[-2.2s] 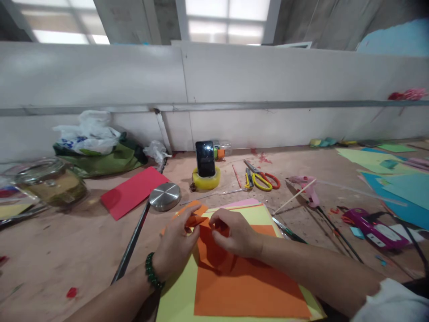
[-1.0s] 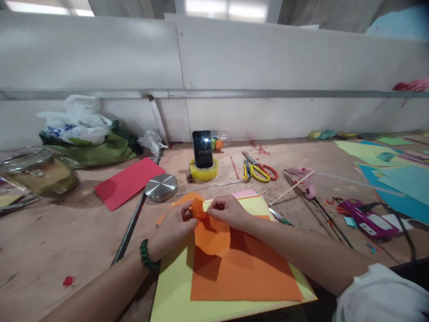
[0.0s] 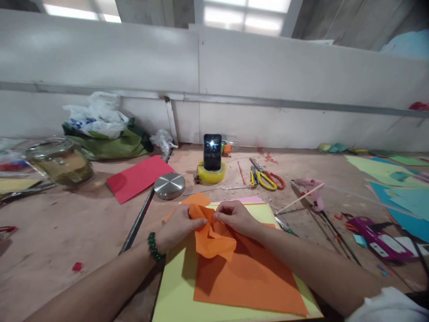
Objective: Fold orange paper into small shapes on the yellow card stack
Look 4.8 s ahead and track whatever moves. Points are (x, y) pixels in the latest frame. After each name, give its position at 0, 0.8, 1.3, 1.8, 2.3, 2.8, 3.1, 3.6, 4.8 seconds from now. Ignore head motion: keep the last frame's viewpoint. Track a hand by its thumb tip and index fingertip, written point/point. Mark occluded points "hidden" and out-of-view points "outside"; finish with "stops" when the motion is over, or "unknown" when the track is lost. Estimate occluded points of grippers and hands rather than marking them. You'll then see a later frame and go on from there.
scalloped orange paper cutout: (212, 234) (210, 236) (211, 241) (218, 239) (216, 240) (219, 243) (219, 244) (216, 238) (213, 239)
right hand: (212, 216)/(217, 220) (211, 219)/(212, 220) (211, 223)/(213, 224) (214, 219)/(211, 222) (211, 223)/(207, 226) (215, 223)/(211, 226) (215, 224)/(211, 228) (218, 219)/(220, 220) (217, 216)/(216, 221)

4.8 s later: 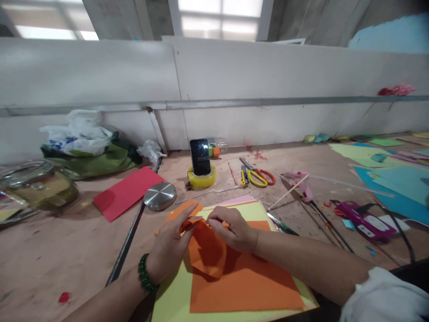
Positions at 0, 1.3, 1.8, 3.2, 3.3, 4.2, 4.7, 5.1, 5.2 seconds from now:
scalloped orange paper cutout: (206, 246) (206, 245) (207, 240) (209, 240) (208, 240) (210, 241) (210, 242) (207, 237) (207, 238)
left hand: (194, 223)/(197, 203) (194, 221)/(188, 191) (196, 225)/(194, 198) (196, 221)/(194, 197) (196, 221)/(194, 197) (197, 226)/(201, 203) (197, 225)/(202, 203) (187, 225)/(190, 197) (188, 225)/(191, 201)
right hand: (208, 222)/(207, 227) (211, 220)/(215, 220) (209, 225)/(208, 231) (206, 218)/(203, 220) (206, 218)/(203, 220) (211, 221)/(209, 225) (208, 222)/(209, 228) (208, 215)/(205, 220) (207, 217)/(204, 221)

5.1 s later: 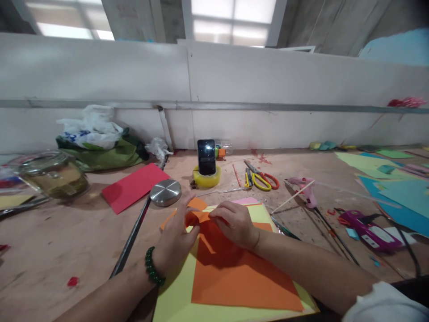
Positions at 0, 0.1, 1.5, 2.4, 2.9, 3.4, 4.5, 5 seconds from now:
scalloped orange paper cutout: (212, 234) (212, 235) (211, 239) (215, 247) (206, 231) (204, 237) (210, 244) (210, 245)
left hand: (193, 221)/(197, 195) (193, 221)/(197, 198) (197, 218)/(196, 190) (203, 226)/(201, 197) (205, 220)/(207, 222) (200, 218)/(202, 226) (202, 228)/(205, 231) (201, 230)/(205, 231)
right hand: (214, 213)/(211, 218) (213, 214)/(210, 219) (209, 224)/(209, 220) (210, 227)/(202, 216) (209, 224)/(209, 208) (209, 219)/(208, 223) (210, 224)/(207, 228) (210, 225)/(207, 228)

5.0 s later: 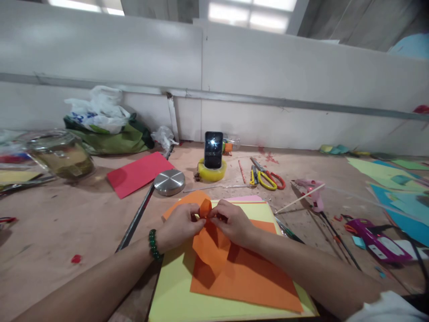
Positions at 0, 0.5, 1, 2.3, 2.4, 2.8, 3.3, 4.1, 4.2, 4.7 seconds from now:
scalloped orange paper cutout: (211, 238) (211, 239) (213, 242) (215, 248) (215, 250) (216, 250) (214, 238) (214, 227) stops
right hand: (212, 218)/(209, 221) (213, 218)/(211, 221) (214, 219)/(209, 221) (209, 222)/(213, 222) (208, 222)/(214, 223) (209, 222)/(210, 221) (219, 210)/(214, 207) (221, 212)/(219, 213) stops

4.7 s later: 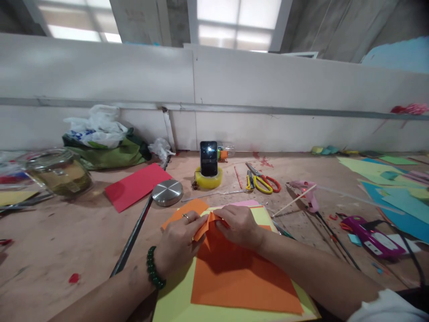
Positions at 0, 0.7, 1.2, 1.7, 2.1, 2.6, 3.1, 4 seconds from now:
scalloped orange paper cutout: (213, 235) (212, 238) (211, 240) (211, 241) (209, 243) (213, 242) (213, 245) (211, 242)
right hand: (218, 218)/(214, 219) (216, 221)/(216, 226) (214, 223)/(216, 230) (214, 224)/(216, 232) (212, 232)/(213, 231) (212, 226)/(210, 218) (212, 223)/(214, 221) (211, 227)/(216, 228)

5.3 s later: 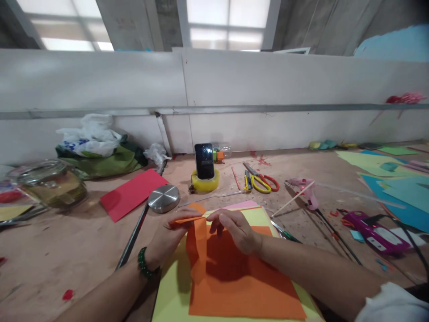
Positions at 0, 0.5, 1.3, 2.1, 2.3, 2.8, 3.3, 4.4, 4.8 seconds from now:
scalloped orange paper cutout: (196, 243) (200, 255) (211, 257) (209, 245) (209, 248) (212, 256) (213, 245) (206, 244) (201, 254)
left hand: (194, 221)/(202, 217) (197, 226)/(205, 227) (202, 236)/(205, 219) (202, 235)/(203, 242) (201, 236)/(196, 245) (202, 239)/(199, 248) (197, 231)/(195, 241) (190, 226)/(202, 218) (191, 228)/(204, 222)
right hand: (220, 216)/(206, 223) (209, 234)/(208, 224) (209, 238)/(209, 236) (205, 234)/(211, 223) (205, 233)/(210, 233) (208, 233)/(208, 237) (212, 231)/(213, 236) (212, 223)/(216, 228) (208, 227)/(205, 226)

